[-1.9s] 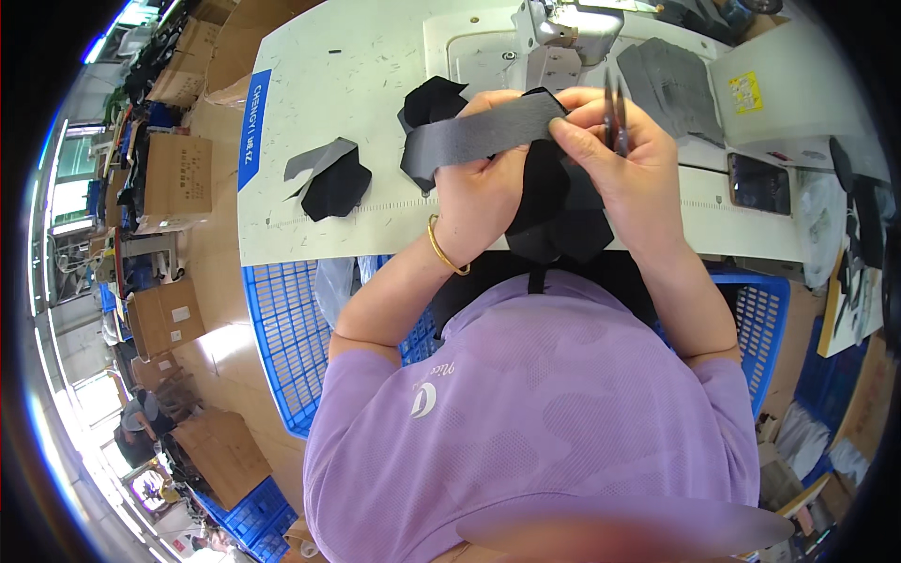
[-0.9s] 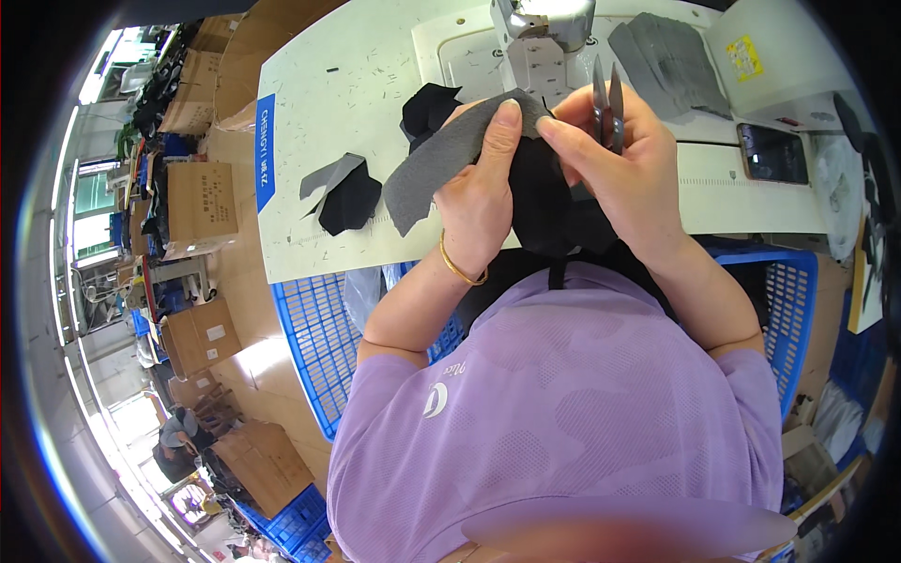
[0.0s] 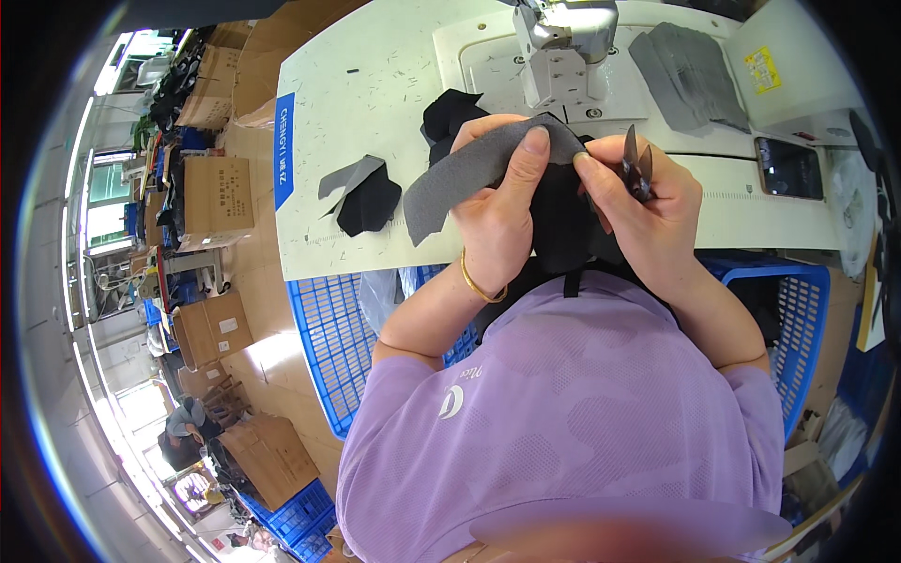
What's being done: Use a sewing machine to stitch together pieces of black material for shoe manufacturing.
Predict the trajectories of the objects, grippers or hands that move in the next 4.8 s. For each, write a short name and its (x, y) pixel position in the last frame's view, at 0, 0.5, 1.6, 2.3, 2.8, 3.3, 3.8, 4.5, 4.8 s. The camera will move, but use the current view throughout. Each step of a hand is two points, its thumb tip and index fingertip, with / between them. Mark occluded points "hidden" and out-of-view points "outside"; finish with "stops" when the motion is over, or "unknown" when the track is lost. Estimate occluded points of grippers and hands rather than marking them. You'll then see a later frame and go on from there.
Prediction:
metal thread snips: (638, 166) (615, 60) (611, 45) (609, 43) (605, 52) (617, 75) (569, 140) (536, 149) (605, 185)
gray curved fabric strip: (479, 162) (462, 41) (456, 7) outside outside (429, 47) (406, 112) (340, 173) (347, 177)
black fabric panel: (560, 211) (520, 116) (497, 92) (480, 59) (479, 46) (485, 58) (471, 170) (371, 204) (368, 206)
left hand: (539, 133)/(537, 132) (529, 43)/(530, 50) (521, 36)/(527, 29) (504, 10)/(521, 4) outside (489, 12)/(489, 12) (465, 114)/(452, 93) (351, 181)/(348, 180) (477, 168)/(466, 153)
right hand: (582, 166)/(582, 163) (566, 68)/(561, 81) (559, 52)/(554, 74) (561, 48)/(546, 62) (558, 58)/(548, 73) (595, 79)/(561, 93) (562, 158)/(578, 138) (535, 168)/(554, 150) (579, 175)/(595, 172)

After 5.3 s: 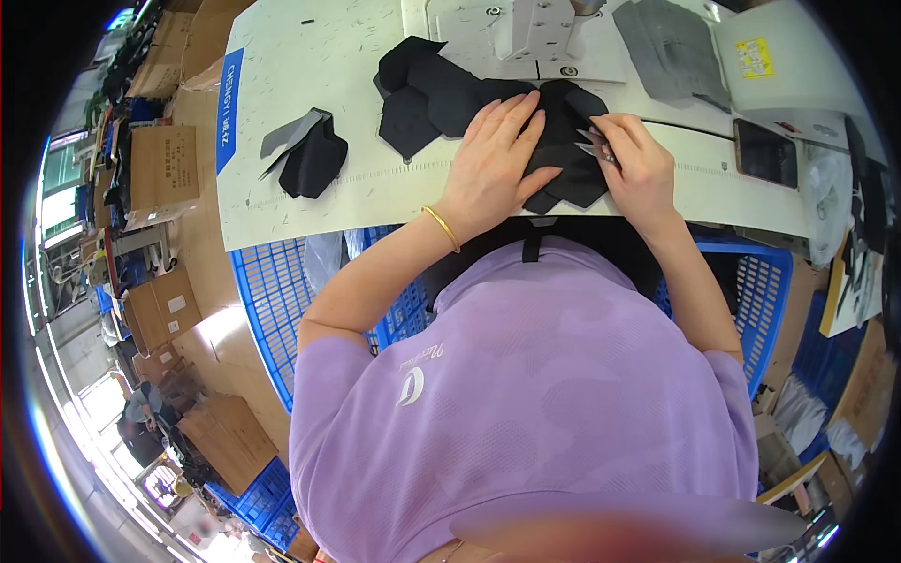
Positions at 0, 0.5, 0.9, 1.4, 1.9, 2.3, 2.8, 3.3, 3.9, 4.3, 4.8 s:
metal thread snips: (597, 148) (699, 104) (639, 92) (626, 42) (615, 11) (619, 9) (658, 8) (613, 61) (606, 90) (614, 90) (625, 110)
black fabric panel: (574, 115) (635, 87) (556, 129) (516, 135) (523, 138) (529, 144) (518, 131) (547, 140) (542, 149) stops
gray curved fabric strip: hidden hidden hidden hidden hidden hidden (670, 46) (480, 83) (457, 91) (455, 94) (456, 87)
left hand: (552, 168)/(543, 116) (530, 139)/(516, 85) (523, 99)/(513, 95) (505, 108)/(498, 100) (520, 98)/(519, 93) (530, 100)/(523, 103) (501, 88)/(501, 83) (524, 91)/(526, 75) (522, 76)/(524, 76) (522, 80)/(530, 75) (520, 77)/(525, 86)
right hand: (590, 148)/(599, 123) (660, 89)/(665, 98) (596, 91)/(587, 107) (630, 60)/(623, 53) (626, 16)/(624, 7) (623, 16)/(624, 4) (666, 21)/(668, 7) (563, 65)/(572, 70) (562, 98)/(572, 93) (566, 101)/(567, 94) (593, 114)/(575, 108)

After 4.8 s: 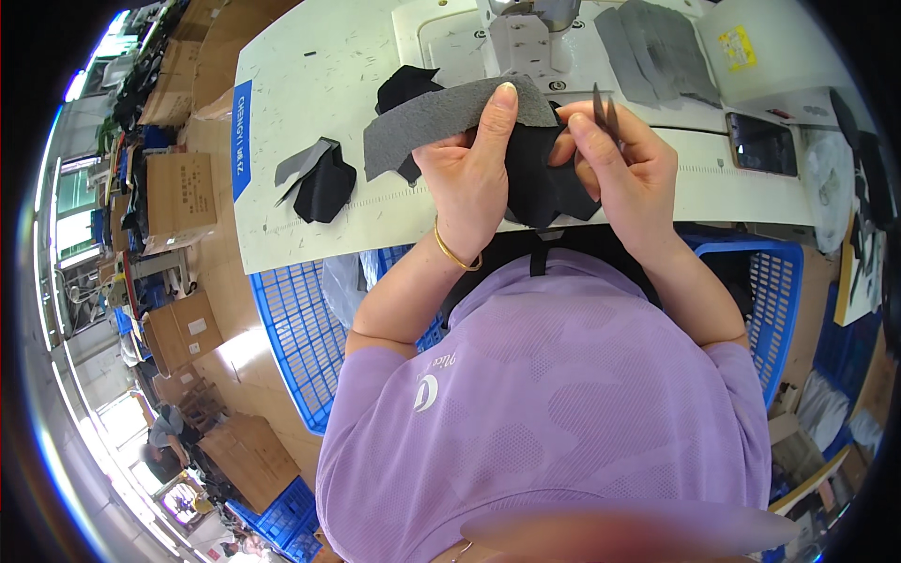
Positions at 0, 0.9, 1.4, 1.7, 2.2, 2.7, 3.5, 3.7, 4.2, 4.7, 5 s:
metal thread snips: (607, 118) (577, 54) (572, 7) (567, 8) outside (576, 3) (566, 1) (568, 2) (566, 16) (568, 79) (521, 89)
black fabric panel: (535, 166) (510, 117) (482, 65) (475, 64) (461, 72) (459, 73) (443, 30) (444, 28) (443, 28) (447, 21) (428, 120)
gray curved fabric strip: (448, 111) (420, 41) outside outside outside outside outside outside (390, 0) (364, 44) (351, 69)
left hand: (506, 97)/(513, 104) (489, 26)/(494, 42) outside outside outside/(492, 5) (495, 2)/(495, 4) outside outside outside outside (401, 61)/(401, 67)
right hand: (576, 125)/(560, 122) (539, 52)/(534, 67) (534, 8)/(525, 33) (533, 9)/(525, 42) (546, 6)/(523, 34) (531, 6)/(523, 49) (530, 11)/(506, 29) (532, 10)/(507, 28) (532, 28)/(511, 42) (601, 38)/(521, 55) (510, 107)/(532, 83)

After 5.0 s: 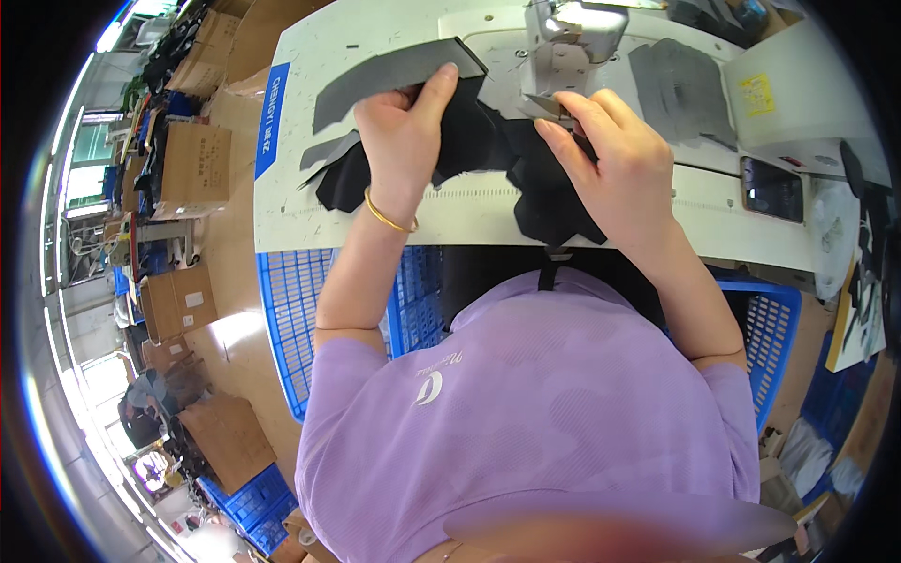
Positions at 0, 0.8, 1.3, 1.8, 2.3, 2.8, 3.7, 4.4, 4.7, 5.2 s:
metal thread snips: (556, 113) (606, 135) (603, 213) (621, 153) (634, 95) (641, 49) (604, 101) (603, 105) (604, 123) (605, 126)
black fabric panel: (462, 129) (364, 138) stops
gray curved fabric strip: (397, 69) (334, 140) stops
black fabric panel: hidden (571, 160) (583, 167) (502, 162) (520, 140) (531, 152) (546, 167) stops
gray curved fabric strip: hidden hidden hidden hidden hidden (654, 97) (512, 90) (484, 108) (477, 111) (484, 108)
left hand: (449, 70)/(446, 75) (320, 140)/(289, 138) (553, 179)/(571, 149) (512, 150)/(531, 155) (520, 100)/(520, 92) (534, 110)/(531, 108) (537, 108)/(542, 94) (551, 105)/(547, 107) (542, 98)/(541, 100) (536, 97)/(549, 113)
right hand: (544, 128)/(567, 109) (582, 132)/(606, 137) (601, 215)/(605, 165) (600, 169)/(606, 140) (616, 129)/(616, 107) (647, 56)/(648, 46) (573, 101)/(581, 106) (572, 117)/(581, 119) (578, 127)/(570, 130) (577, 131)/(570, 139)

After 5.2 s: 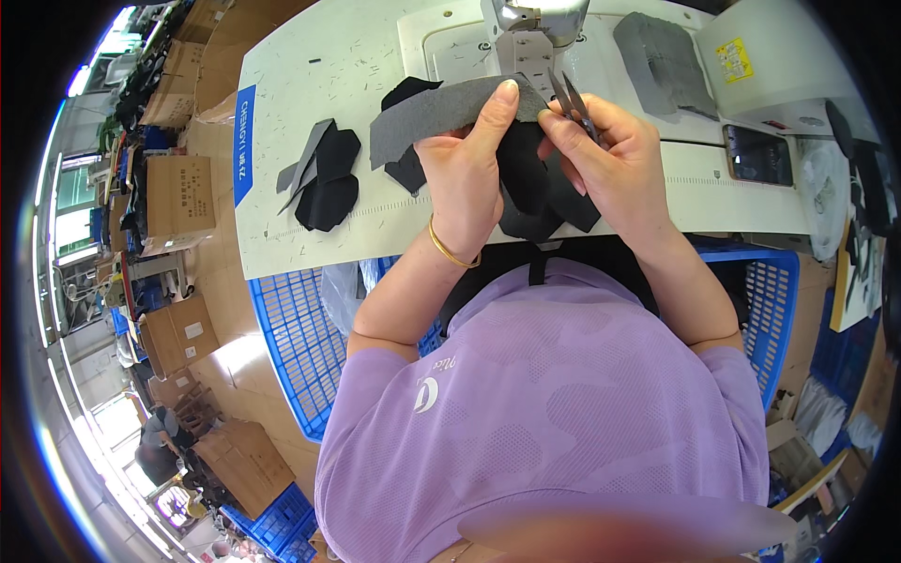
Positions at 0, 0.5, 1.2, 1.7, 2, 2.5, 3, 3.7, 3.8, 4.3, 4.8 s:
metal thread snips: (576, 110) (574, 99) (560, 17) (560, 15) (557, 14) (585, 12) (558, 17) (551, 24) (553, 26) (580, 54) (543, 99)
black fabric panel: (522, 166) (515, 150) (489, 72) (484, 70) (482, 63) (462, 70) (450, 67) (451, 39) (454, 36) (454, 32) (449, 137)
gray curved fabric strip: (448, 107) (445, 82) outside outside outside outside outside outside outside outside (374, 77)
left hand: (500, 89)/(516, 103) (496, 67)/(508, 79) outside outside outside (494, 11)/(497, 13) (482, 12)/(490, 4) outside outside outside (432, 73)/(430, 81)
right hand: (547, 119)/(541, 128) (545, 109)/(539, 119) (534, 22)/(520, 53) (536, 21)/(522, 53) (530, 24)/(521, 55) (556, 22)/(527, 37) (528, 22)/(514, 58) (521, 37)/(500, 52) (524, 40)/(505, 54) (552, 60)/(528, 81) (535, 115)/(550, 97)

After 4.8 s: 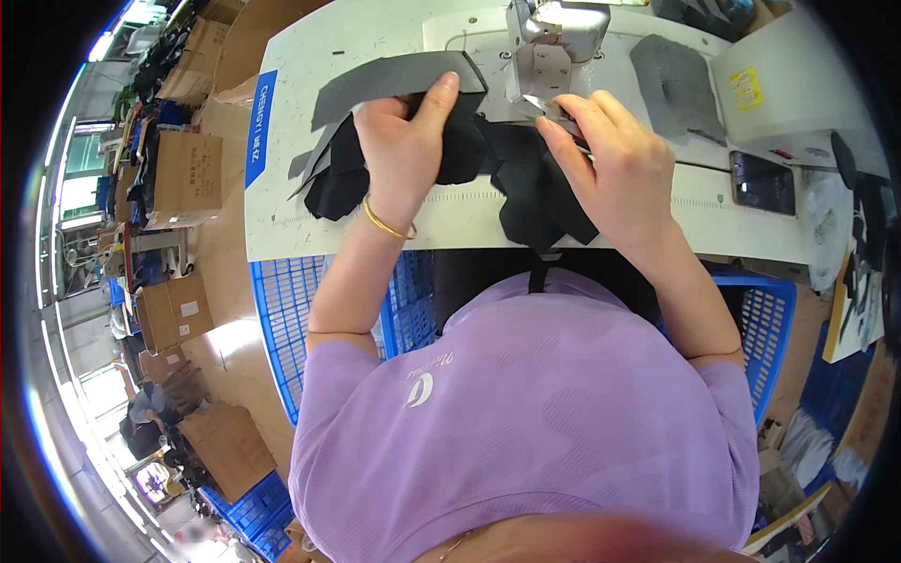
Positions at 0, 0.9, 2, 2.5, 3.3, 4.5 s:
metal thread snips: (556, 113) (538, 97) (671, 162) (617, 247) (624, 46) (600, 131)
black fabric panel: (462, 141) (424, 175) (359, 142) stops
gray curved fabric strip: (397, 76) (372, 116) (332, 137) stops
black fabric panel: hidden (562, 190) (629, 159) (572, 160) (520, 206) (537, 195)
gray curved fabric strip: hidden hidden hidden hidden (640, 95) (495, 137)
left hand: (452, 78)/(449, 85) (419, 114)/(425, 124) (554, 193)/(550, 148) (547, 143)/(567, 132) (543, 166)/(548, 158) (544, 156)/(542, 133)
right hand: (547, 127)/(563, 111) (537, 118)/(548, 109) (649, 161)/(651, 166) (612, 213)/(619, 208) (634, 49)/(624, 28) (565, 128)/(572, 133)

